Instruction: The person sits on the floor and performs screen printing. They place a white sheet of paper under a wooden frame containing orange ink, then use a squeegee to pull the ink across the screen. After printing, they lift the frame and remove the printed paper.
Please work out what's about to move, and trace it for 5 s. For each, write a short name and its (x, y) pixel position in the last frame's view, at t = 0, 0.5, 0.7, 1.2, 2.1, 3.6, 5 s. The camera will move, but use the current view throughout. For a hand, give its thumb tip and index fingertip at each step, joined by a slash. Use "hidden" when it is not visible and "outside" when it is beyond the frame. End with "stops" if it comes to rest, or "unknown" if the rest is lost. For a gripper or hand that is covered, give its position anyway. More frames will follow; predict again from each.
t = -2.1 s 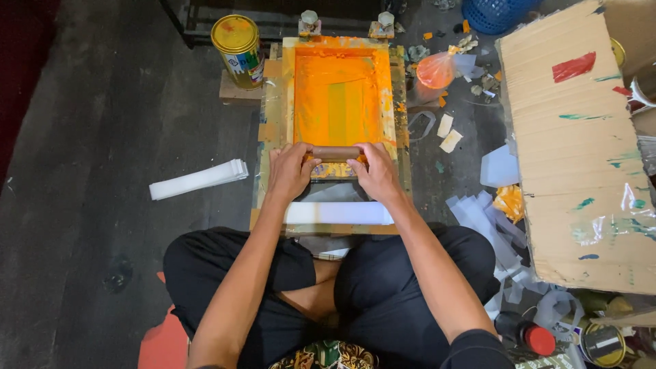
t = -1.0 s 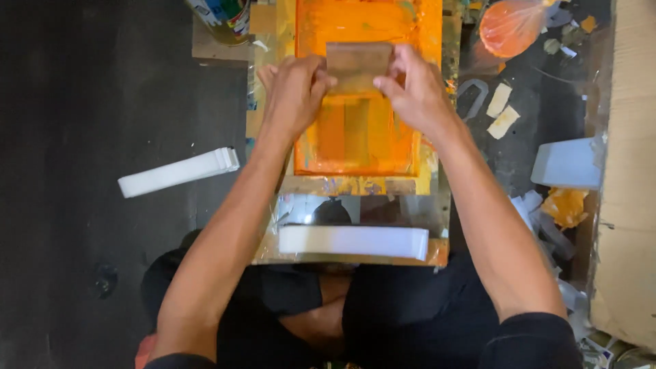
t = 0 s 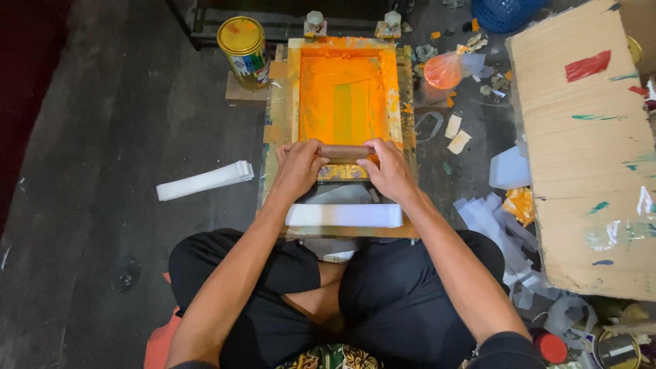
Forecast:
wooden squeegee: (344, 154) (341, 152) (342, 153) (344, 138) (339, 129) (342, 152) (339, 143)
left hand: (324, 163)/(323, 154) (325, 159)/(319, 152) (324, 159)/(319, 153) (326, 147)/(320, 142) (318, 135)/(320, 125) (324, 159)/(320, 152) (318, 147)/(321, 136)
right hand: (360, 163)/(364, 146) (357, 160)/(363, 144) (357, 161)/(363, 146) (357, 149)/(364, 136) (362, 133)/(356, 125) (358, 159)/(363, 146) (360, 143)/(355, 135)

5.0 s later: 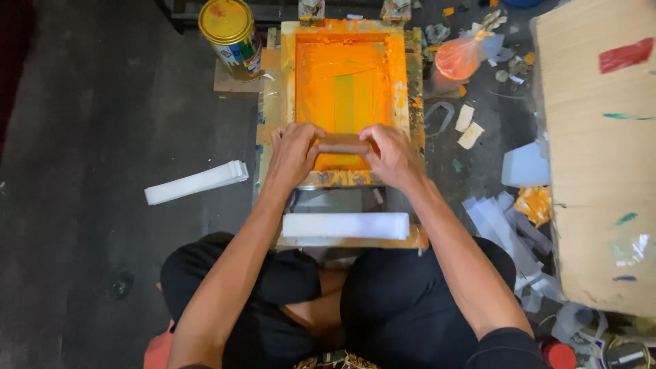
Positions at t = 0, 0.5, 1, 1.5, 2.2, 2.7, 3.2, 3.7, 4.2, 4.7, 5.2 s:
wooden squeegee: (342, 146) (345, 156) (345, 157) (343, 144) (342, 97) (343, 162) (346, 153) (344, 157) (346, 163) (345, 159) (343, 97)
left hand: (319, 148)/(322, 136) (327, 166)/(321, 155) (326, 165)/(320, 159) (327, 159)/(321, 136) (316, 104)/(318, 93) (317, 167)/(322, 153) (328, 161)/(320, 161) (328, 164)/(319, 164) (328, 171)/(323, 163) (327, 168)/(322, 157) (321, 108)/(320, 90)
right hand: (366, 145)/(360, 138) (361, 165)/(366, 152) (354, 168)/(365, 153) (357, 158)/(366, 135) (361, 102)/(361, 91) (363, 167)/(359, 157) (358, 164)/(366, 154) (356, 166)/(365, 156) (353, 173)/(359, 163) (355, 169)/(359, 155) (354, 108)/(364, 87)

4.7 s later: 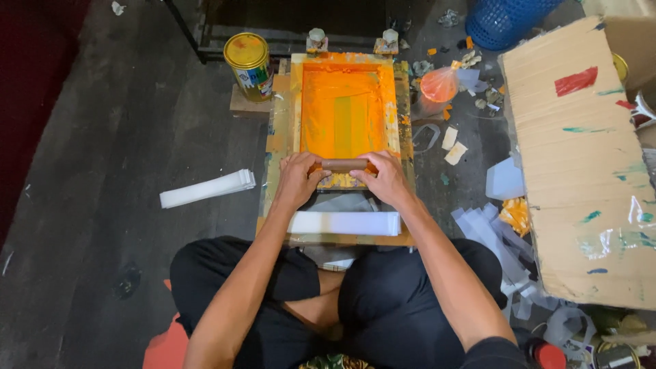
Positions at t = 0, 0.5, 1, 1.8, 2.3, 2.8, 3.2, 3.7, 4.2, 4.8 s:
wooden squeegee: (343, 165) (341, 103) (341, 113) (344, 170) (343, 169) (341, 128) (340, 86) (342, 153) (343, 166) (389, 142)
left hand: (327, 173)/(323, 163) (323, 122)/(322, 107) (320, 131)/(323, 120) (326, 172)/(325, 166) (327, 175)/(325, 167) (325, 150)/(322, 137) (322, 100)/(323, 94) (320, 165)/(325, 153) (326, 173)/(323, 163) (313, 160)/(295, 138)
right hand: (352, 173)/(356, 162) (351, 122)/(360, 105) (358, 132)/(355, 121) (358, 175)/(359, 164) (354, 178)/(357, 164) (350, 144)/(357, 123) (351, 103)/(357, 91) (358, 165)/(355, 150) (354, 173)/(354, 157) (387, 154)/(401, 159)

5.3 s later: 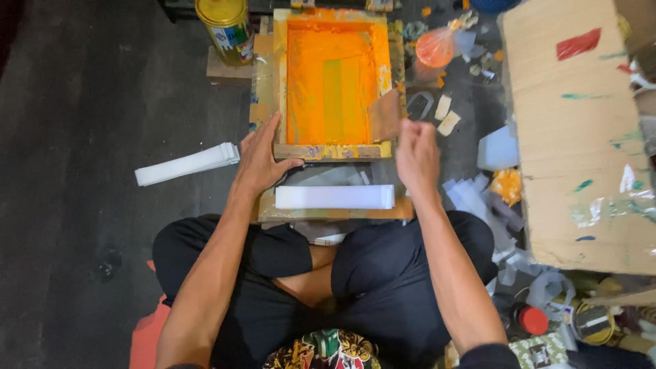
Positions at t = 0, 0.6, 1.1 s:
wooden screen frame with orange ink: (332, 83) (341, 46) (341, 53)
translucent white strip: hidden (332, 127) (316, 143)
left hand: (303, 163)/(278, 112) (296, 81)/(239, 22) (297, 95)/(246, 34)
right hand: (402, 123)/(408, 129) (339, 164)/(338, 145) (336, 179)/(332, 177)

